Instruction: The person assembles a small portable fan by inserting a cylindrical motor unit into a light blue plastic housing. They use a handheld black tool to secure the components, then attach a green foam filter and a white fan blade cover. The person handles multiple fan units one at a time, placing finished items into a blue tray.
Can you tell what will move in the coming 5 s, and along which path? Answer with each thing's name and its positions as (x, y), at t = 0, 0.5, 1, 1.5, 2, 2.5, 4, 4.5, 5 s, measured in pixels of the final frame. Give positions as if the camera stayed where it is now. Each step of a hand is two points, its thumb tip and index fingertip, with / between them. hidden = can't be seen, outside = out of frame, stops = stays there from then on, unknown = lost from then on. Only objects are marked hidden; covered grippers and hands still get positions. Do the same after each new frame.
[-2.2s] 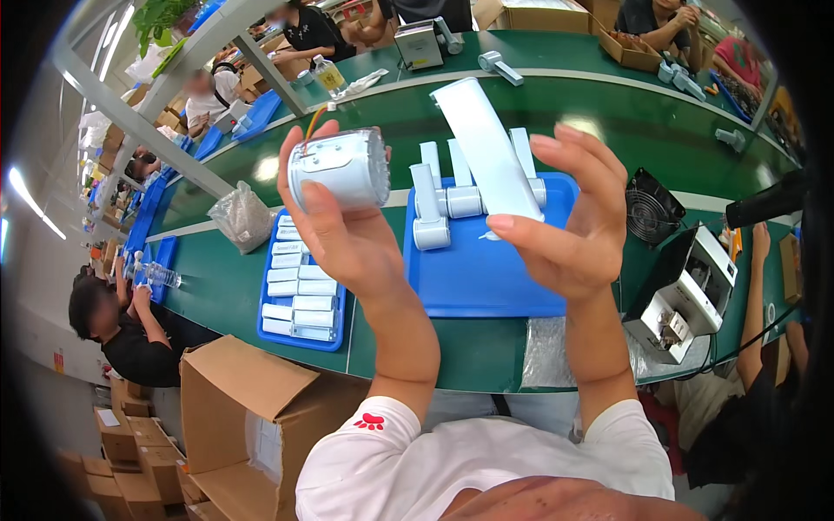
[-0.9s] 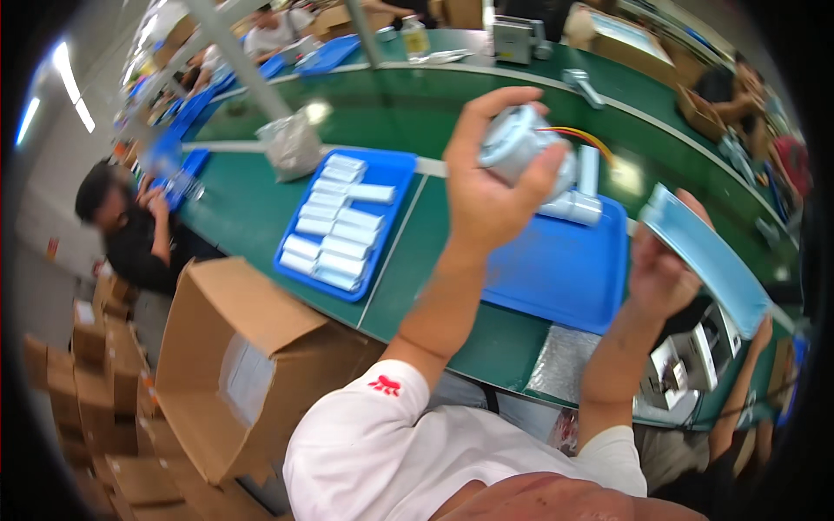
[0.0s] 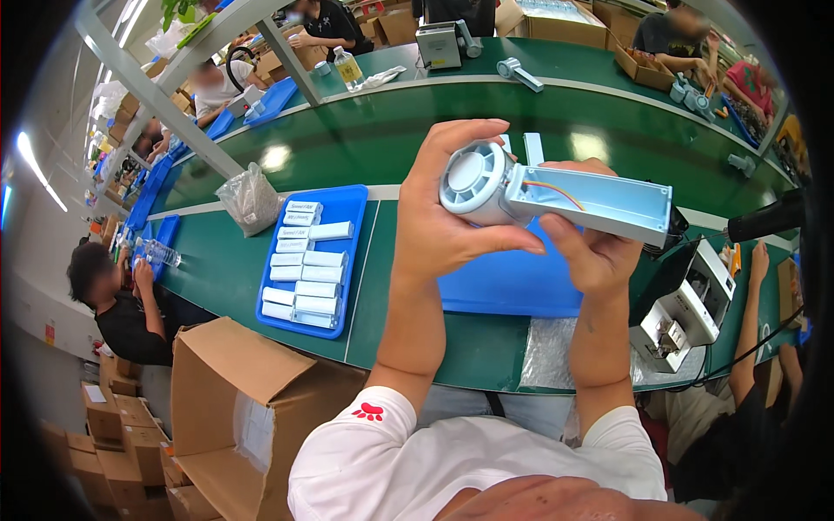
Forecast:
light blue cylindrical fan motor unit: (482, 184) (486, 186) (486, 196) (485, 198) (494, 208) (553, 339) (563, 350) stops
light blue plastic handle housing: (593, 204) (586, 205) (572, 198) (569, 204) (561, 161) (572, 305) (606, 333) stops
black electric screwdriver: (769, 218) (769, 218) (769, 218) (769, 218) (769, 218) (769, 218) hidden hidden (677, 322)
left hand: (539, 257)/(489, 122) (543, 243)/(514, 143) (520, 211)/(522, 144) (526, 203)/(527, 151) (533, 221)/(520, 170) (564, 335)/(558, 322) (584, 352)/(580, 332) (588, 358)/(581, 336) (586, 360)/(581, 338)
right hand: (535, 221)/(548, 177) (535, 222)/(544, 192) (522, 220)/(526, 192) (516, 219)/(529, 187) (527, 220)/(563, 154) (741, 208)/(773, 231) unknown

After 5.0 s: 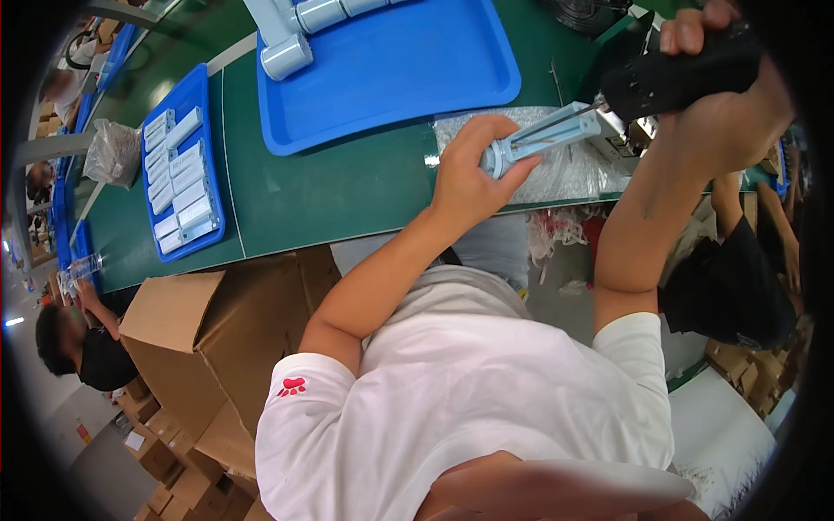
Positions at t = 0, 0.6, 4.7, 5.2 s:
light blue plastic handle housing: (553, 132) (535, 121) (551, 141) (565, 148)
black electric screwdriver: (680, 72) (773, 115) hidden hidden

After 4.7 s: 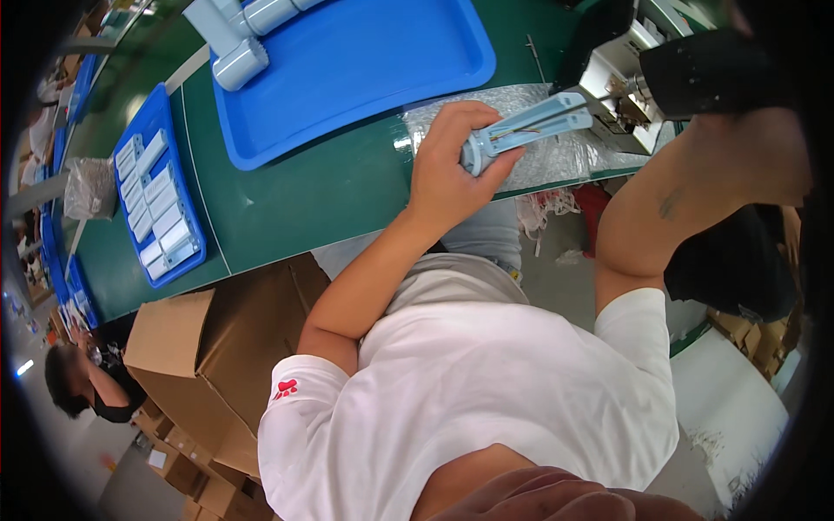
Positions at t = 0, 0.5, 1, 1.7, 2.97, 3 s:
light blue cylindrical fan motor unit: (476, 152) (476, 154) (480, 156) (176, 27) outside outside
light blue plastic handle housing: (534, 124) (550, 131) (555, 139) (162, 7) hidden hidden
black electric screwdriver: hidden hidden (709, 134) (738, 107) (769, 118) (767, 114)
light blue portable fan with handle: (229, 49) (229, 49) (229, 49) (229, 49) (303, 81) (340, 88)
left hand: (511, 153)/(498, 122) (519, 157)/(505, 124) (525, 164)/(511, 125) (174, 8)/(166, 26) (335, 97)/(312, 68) (374, 117)/(352, 81)

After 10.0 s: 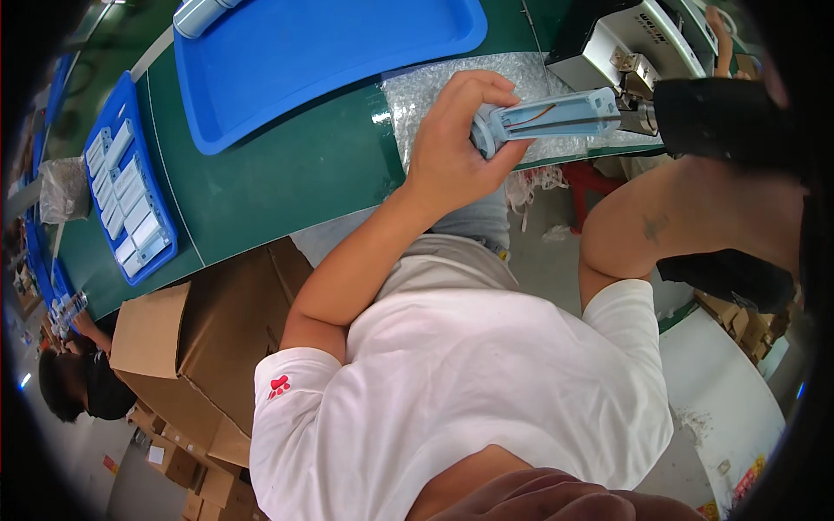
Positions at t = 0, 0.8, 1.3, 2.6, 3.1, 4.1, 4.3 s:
black electric screwdriver: (723, 120) (757, 116) (768, 115) (718, 131) (786, 177) hidden hidden
light blue portable fan with handle: (538, 121) (541, 120) (540, 119) (541, 120) (496, 119) hidden hidden
light blue portable fan with handle: (195, 16) (195, 16) (195, 16) (195, 16) (195, 16) (163, 16) outside
left hand: (520, 137)/(514, 104) (517, 129)/(506, 101) (514, 130)/(504, 101) (523, 138)/(512, 103) (466, 151)/(459, 85) (199, 9)/(164, 17) (293, 38)/(240, 2)

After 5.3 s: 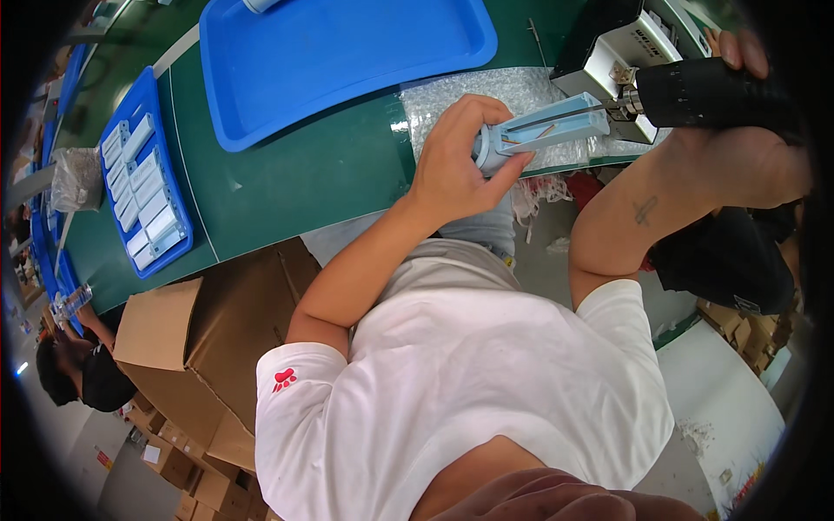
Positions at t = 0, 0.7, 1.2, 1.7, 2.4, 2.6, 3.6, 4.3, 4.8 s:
black electric screwdriver: (710, 95) (700, 106) (770, 145) (748, 96) (704, 80) (703, 82) (730, 154) (716, 127) (704, 108)
light blue portable fan with handle: (534, 132) (537, 136) (530, 118) (519, 114) (533, 115) (531, 116) (522, 109) (514, 113) (538, 124)
left hand: (517, 157)/(507, 124) (518, 159)/(507, 127) (515, 132)/(504, 102) (515, 136)/(500, 103) (520, 136)/(504, 106) (520, 137)/(502, 105) (517, 134)/(499, 102) (510, 134)/(494, 102) (520, 140)/(506, 109)

